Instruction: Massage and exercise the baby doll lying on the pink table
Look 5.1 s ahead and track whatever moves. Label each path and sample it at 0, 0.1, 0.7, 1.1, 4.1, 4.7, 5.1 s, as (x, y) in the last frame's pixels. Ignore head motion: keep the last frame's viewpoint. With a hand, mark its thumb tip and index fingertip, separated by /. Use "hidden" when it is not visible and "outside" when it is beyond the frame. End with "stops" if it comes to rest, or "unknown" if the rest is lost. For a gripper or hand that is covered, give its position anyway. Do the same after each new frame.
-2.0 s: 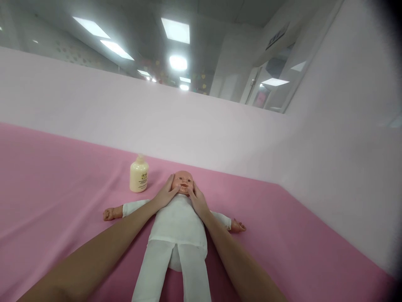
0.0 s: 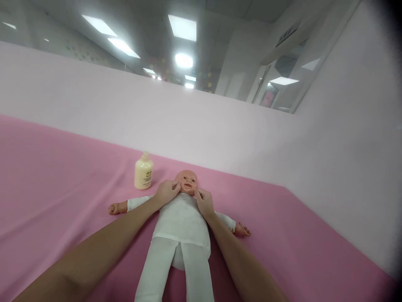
left hand: (180, 183)/(173, 191) (180, 180)/(173, 188) (153, 151)/(145, 157) (146, 155)/(143, 160) (204, 226)/(210, 218) (190, 217)/(200, 208) (176, 229)/(188, 211)

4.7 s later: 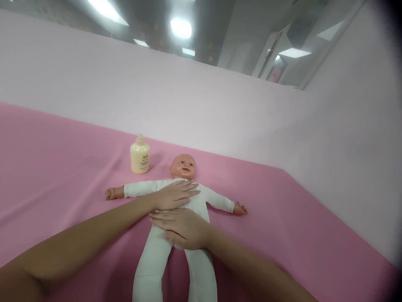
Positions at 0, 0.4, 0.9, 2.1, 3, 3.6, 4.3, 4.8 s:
baby doll in white outfit: (180, 211) (180, 209) (181, 210) (178, 217) (178, 226) (179, 220) (179, 216) (179, 222)
left hand: (191, 200)/(200, 191) (177, 212)/(188, 195) (176, 225)/(193, 214) (179, 199)/(181, 184) (180, 204)/(183, 189) (185, 218)/(187, 222) (181, 194)/(177, 182) (182, 201)/(183, 187)
right hand: (164, 233)/(149, 221) (186, 231)/(178, 205) (180, 198)/(171, 188) (179, 193)/(185, 179) (180, 222)/(183, 198) (183, 202)/(178, 189) (181, 214)/(189, 195) (187, 216)/(181, 224)

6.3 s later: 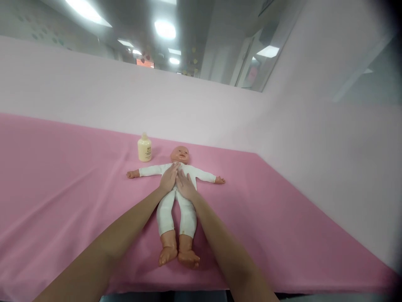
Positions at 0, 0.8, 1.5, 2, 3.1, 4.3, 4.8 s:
left hand: (178, 172)/(183, 164) (182, 181)/(186, 182) (176, 173)/(180, 167) (168, 171)/(164, 165) (181, 181)/(184, 173) (179, 201)/(181, 186) (178, 191)/(180, 187)
right hand: (179, 174)/(180, 167) (176, 167)/(169, 172) (178, 168)/(179, 162) (190, 171)/(197, 168) (181, 182)/(181, 173) (181, 200)/(185, 186) (180, 187)/(178, 179)

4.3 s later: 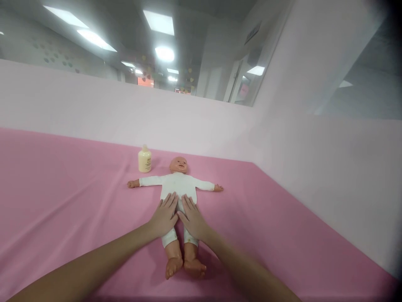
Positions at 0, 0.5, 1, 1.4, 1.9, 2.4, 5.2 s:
left hand: (176, 211)/(178, 195) (175, 201)/(177, 196) (178, 187)/(175, 192) (178, 186)/(176, 190) (162, 151)/(161, 149) (148, 148)/(148, 147) (160, 174)/(154, 163)
right hand: (178, 209)/(182, 195) (177, 196)/(175, 189) unknown

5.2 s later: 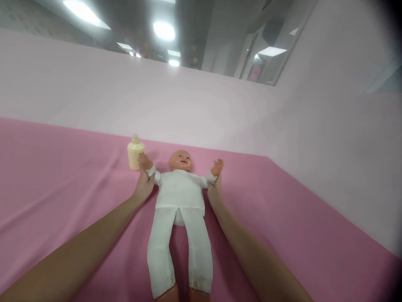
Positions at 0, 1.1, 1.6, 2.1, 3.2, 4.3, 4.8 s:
left hand: (155, 174)/(148, 159) (138, 166)/(130, 161) (163, 177)/(165, 167) (142, 166)/(130, 158) (150, 169)/(143, 156) (160, 178)/(159, 164) (155, 172)/(146, 160)

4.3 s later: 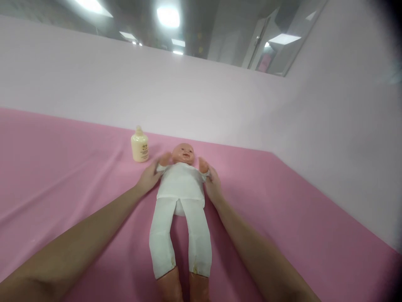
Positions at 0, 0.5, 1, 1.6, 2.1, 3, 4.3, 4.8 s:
left hand: (163, 170)/(162, 156) (158, 164)/(149, 152) (152, 160)/(148, 147) (148, 159)/(143, 148) (148, 158)/(142, 147) (142, 161)/(134, 152) (145, 160)/(137, 149) (166, 169)/(168, 158)
right hand: (206, 175)/(204, 162) (209, 171)/(215, 161) (207, 172)/(210, 159) stops

